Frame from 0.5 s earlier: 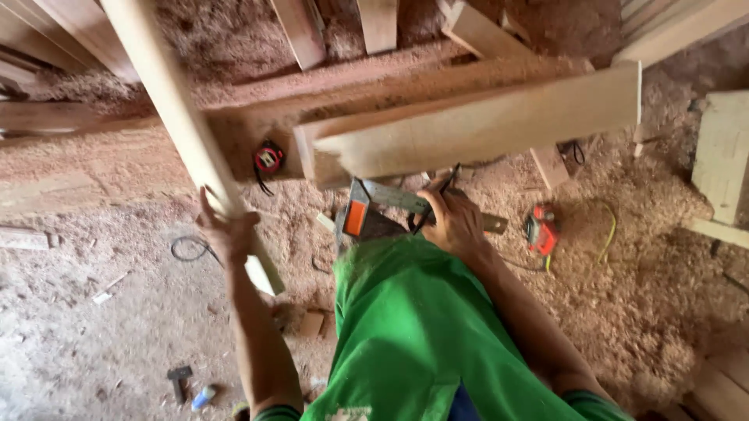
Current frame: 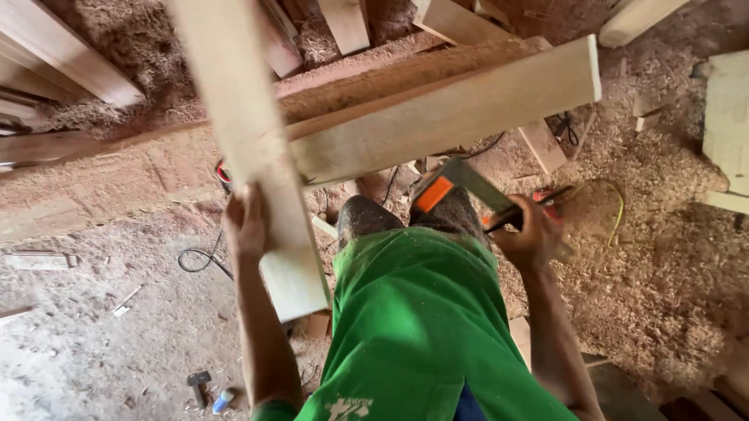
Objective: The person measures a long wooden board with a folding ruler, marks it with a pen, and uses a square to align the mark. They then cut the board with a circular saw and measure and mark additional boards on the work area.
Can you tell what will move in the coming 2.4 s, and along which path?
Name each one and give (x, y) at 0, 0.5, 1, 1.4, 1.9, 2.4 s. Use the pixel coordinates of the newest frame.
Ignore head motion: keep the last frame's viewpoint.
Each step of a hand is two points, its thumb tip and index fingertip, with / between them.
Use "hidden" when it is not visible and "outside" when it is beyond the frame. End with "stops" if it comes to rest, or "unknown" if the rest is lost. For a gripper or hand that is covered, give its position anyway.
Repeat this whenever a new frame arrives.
long pale wooden board: (248, 134) (432, 119) (434, 112) (424, 103) stops
try square with orange handle: (462, 184) (546, 188) (557, 169) (533, 142) (407, 100) (182, 126)
black pen: (529, 208) (606, 232) (619, 206) (608, 168) (492, 106) (234, 104)
red and black tape measure: (224, 173) (224, 173) (224, 173) (224, 173) (224, 173) (224, 196)
left hand: (254, 190)/(263, 195) (385, 115)/(362, 98) (417, 144)/(431, 73) (506, 188)/(527, 127) (245, 173)/(205, 165) (235, 191)/(209, 182)
right hand: (499, 215)/(511, 199) (580, 223)/(595, 216) (588, 202)/(607, 190) (569, 175)/(592, 156) (445, 124)/(463, 98) (227, 128)/(217, 105)

